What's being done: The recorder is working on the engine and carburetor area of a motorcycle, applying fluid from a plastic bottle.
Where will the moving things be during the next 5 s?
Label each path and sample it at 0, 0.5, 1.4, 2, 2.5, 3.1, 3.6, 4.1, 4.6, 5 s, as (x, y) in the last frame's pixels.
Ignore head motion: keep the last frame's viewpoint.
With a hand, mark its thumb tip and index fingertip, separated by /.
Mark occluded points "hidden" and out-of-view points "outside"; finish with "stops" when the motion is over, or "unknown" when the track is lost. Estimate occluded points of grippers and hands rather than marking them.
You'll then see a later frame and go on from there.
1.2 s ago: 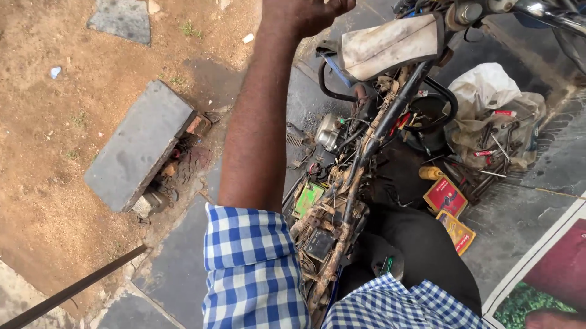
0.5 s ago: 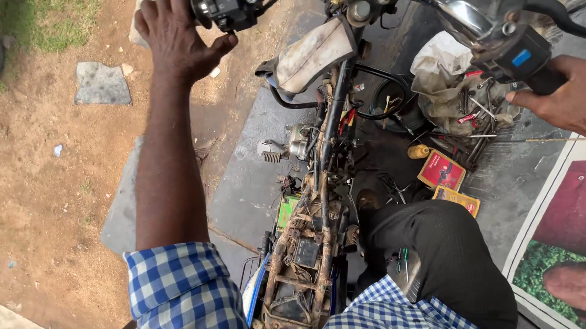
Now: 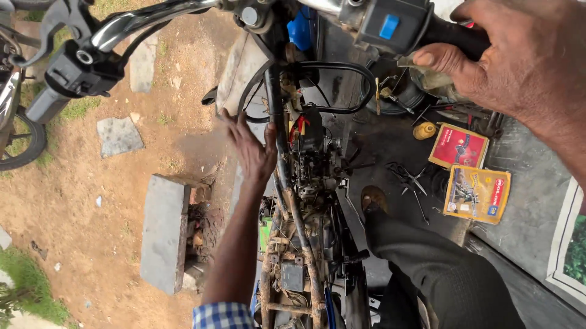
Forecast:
left hand: (267, 123)/(234, 107) (276, 93)/(264, 92) (277, 101)/(263, 99) (277, 103)/(263, 102) (278, 104)/(264, 103) (278, 104)/(263, 103) (279, 105)/(264, 103) (279, 102)/(264, 101) (279, 102)/(263, 103) (282, 105)/(265, 107)

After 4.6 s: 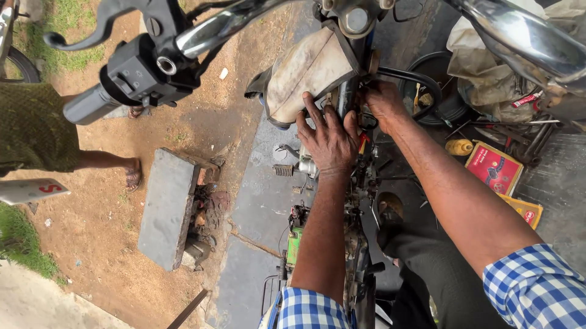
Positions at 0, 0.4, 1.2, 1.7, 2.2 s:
right hand: (363, 93)/(358, 91) (360, 93)/(355, 92) (360, 98)/(356, 97) (365, 92)/(368, 97) outside

